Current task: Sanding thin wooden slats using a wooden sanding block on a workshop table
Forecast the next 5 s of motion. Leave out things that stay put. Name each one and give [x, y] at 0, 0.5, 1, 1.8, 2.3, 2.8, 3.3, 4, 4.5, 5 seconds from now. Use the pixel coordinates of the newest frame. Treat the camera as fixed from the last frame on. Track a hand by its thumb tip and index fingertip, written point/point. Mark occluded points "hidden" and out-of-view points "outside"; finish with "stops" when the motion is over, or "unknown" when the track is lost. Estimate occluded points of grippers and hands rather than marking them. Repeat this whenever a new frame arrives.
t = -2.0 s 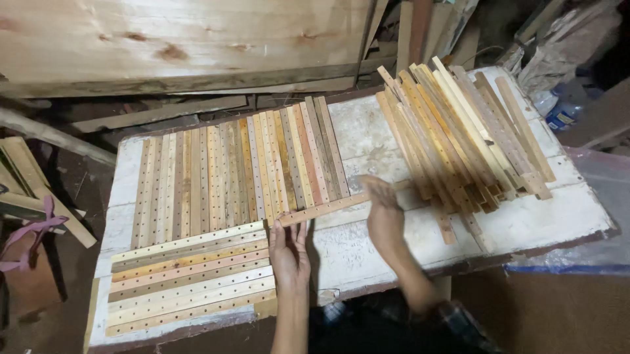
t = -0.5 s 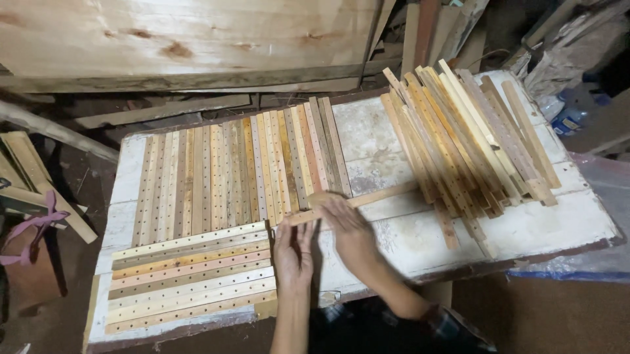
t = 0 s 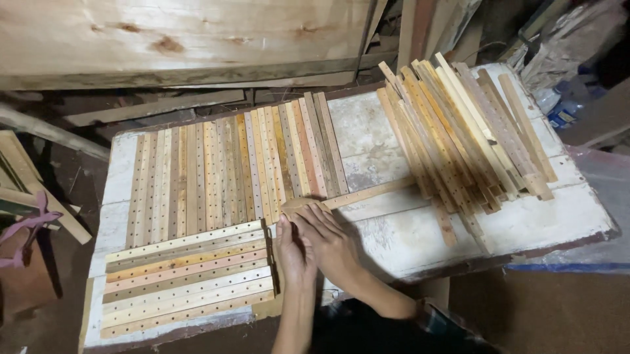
half-round brown sanding pad: [300, 206] [316, 204] [359, 187] [301, 208] [297, 212] [351, 189] [397, 180] [361, 186] [400, 180] [394, 181]
right hand: [304, 233]/[294, 220] [320, 228]/[307, 216] [357, 205]/[346, 190] [307, 231]/[293, 220] [300, 238]/[288, 225] [349, 208]/[339, 195] [392, 187]/[387, 173] [360, 205]/[348, 189] [393, 191]/[391, 173] [390, 191]/[382, 172]

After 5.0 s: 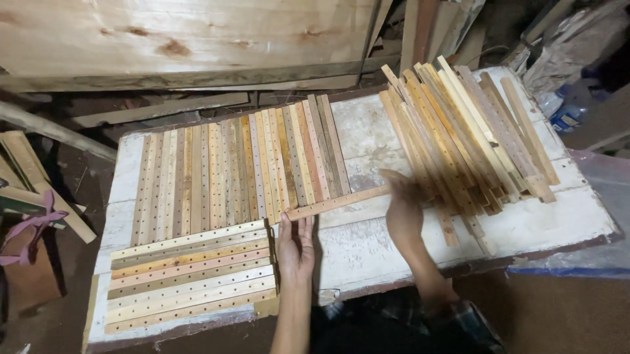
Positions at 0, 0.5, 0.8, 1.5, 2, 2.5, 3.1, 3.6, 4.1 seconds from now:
half-round brown sanding pad: [397, 180] [352, 189] [387, 176] [320, 200] [364, 187] [401, 179] [402, 178] [404, 183] [371, 189]
right hand: [393, 190]/[385, 171] [351, 209]/[343, 199] [383, 189]/[374, 172] [323, 227]/[309, 212] [363, 203]/[349, 190] [397, 195]/[392, 172] [399, 185]/[393, 169] [407, 205]/[402, 183] [372, 217]/[364, 197]

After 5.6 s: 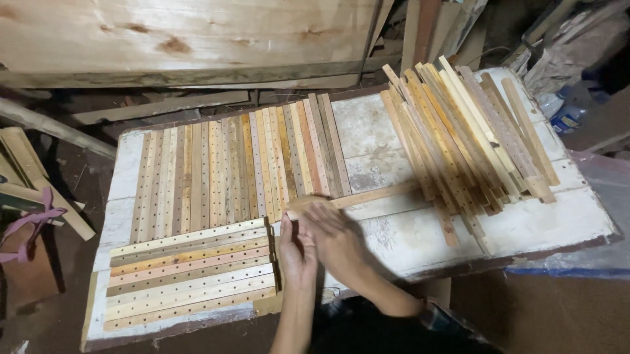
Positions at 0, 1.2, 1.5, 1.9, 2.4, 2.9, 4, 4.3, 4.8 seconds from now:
half-round brown sanding pad: [306, 205] [328, 199] [407, 181] [330, 200] [312, 204] [322, 201] [336, 196] [386, 183] [417, 193]
left hand: [290, 218]/[291, 209] [284, 219]/[283, 208] [286, 223]/[285, 216] [288, 221]/[287, 218] [286, 220]/[283, 218] [286, 220]/[285, 220] [285, 220]/[287, 215] [285, 222]/[288, 217] [268, 225]/[272, 222]
right hand: [310, 231]/[301, 216] [334, 219]/[317, 207] [407, 194]/[402, 185] [332, 217]/[319, 202] [317, 228]/[304, 217] [327, 224]/[312, 209] [341, 216]/[326, 202] [392, 202]/[383, 185] [430, 187]/[424, 191]

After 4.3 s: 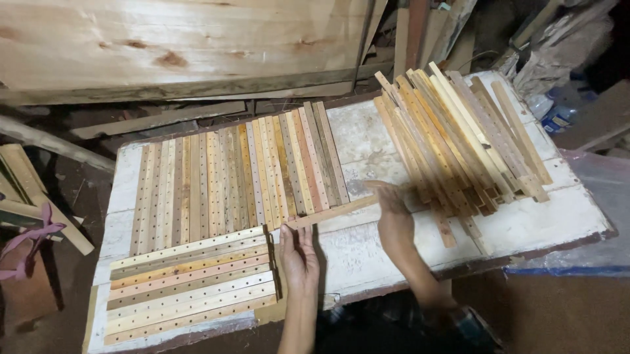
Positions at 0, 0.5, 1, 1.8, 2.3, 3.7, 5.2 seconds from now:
pinkish drilled wooden slat: [348, 206] [337, 214] [212, 259] [185, 252] [184, 252] [189, 253] [189, 253]
half-round brown sanding pad: [382, 188] [413, 197] [320, 222] [268, 230] [271, 232] [412, 207] [353, 169]
yellowish drilled wooden slat: [398, 150] [398, 150] [398, 150] [398, 150] [398, 150] [400, 177] [342, 194]
left hand: [283, 230]/[287, 225] [266, 233]/[270, 231] [119, 289]/[128, 276] [99, 275]/[114, 264] [104, 272]/[105, 267] [397, 214]/[399, 191] [291, 207]/[280, 194]
right hand: [388, 206]/[379, 190] [425, 190]/[420, 195] [324, 216]/[321, 215] [280, 219]/[272, 222] [285, 220]/[276, 223] [428, 202]/[428, 200] [360, 179]/[352, 167]

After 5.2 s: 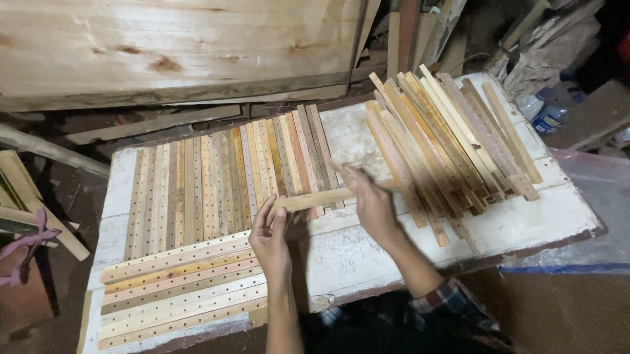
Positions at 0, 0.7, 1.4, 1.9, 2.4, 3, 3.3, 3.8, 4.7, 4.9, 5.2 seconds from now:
half-round brown sanding pad: [346, 171] [282, 202] [319, 196] [290, 207] [272, 215] [287, 209] [387, 180] [364, 183] [298, 201] [341, 188] [323, 192]
left hand: [283, 209]/[273, 196] [272, 218]/[274, 210] [270, 224]/[271, 217] [270, 223]/[272, 217] [270, 221]/[271, 221] [272, 221]/[272, 217] [270, 219]/[272, 212] [270, 221]/[272, 213] [269, 218]/[269, 205] [269, 223]/[270, 213] [271, 222]/[274, 215]
right hand: [353, 181]/[345, 169] [283, 226]/[271, 213] [331, 216]/[314, 203] [302, 229]/[285, 218] [312, 218]/[292, 207] [301, 227]/[286, 215] [385, 196]/[381, 179] [362, 194]/[354, 178] [301, 222]/[289, 212] [348, 202]/[333, 187] [328, 208]/[313, 195]

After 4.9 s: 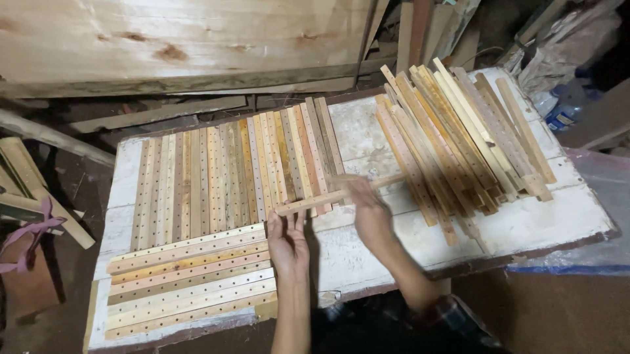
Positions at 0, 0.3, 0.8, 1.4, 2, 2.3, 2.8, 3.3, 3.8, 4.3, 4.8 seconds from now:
half-round brown sanding pad: [348, 183] [330, 186] [364, 180] [373, 181] [333, 187] [358, 180] [330, 190] [304, 200] [294, 199] [330, 189] [372, 174]
right hand: [354, 197]/[340, 181] [335, 203]/[319, 190] [361, 192]/[356, 177] [376, 198]/[365, 179] [341, 206]/[326, 191] [364, 202]/[352, 182] [337, 218]/[320, 194] [307, 232]/[298, 208] [301, 230]/[286, 210] [341, 218]/[314, 194] [376, 198]/[363, 176]

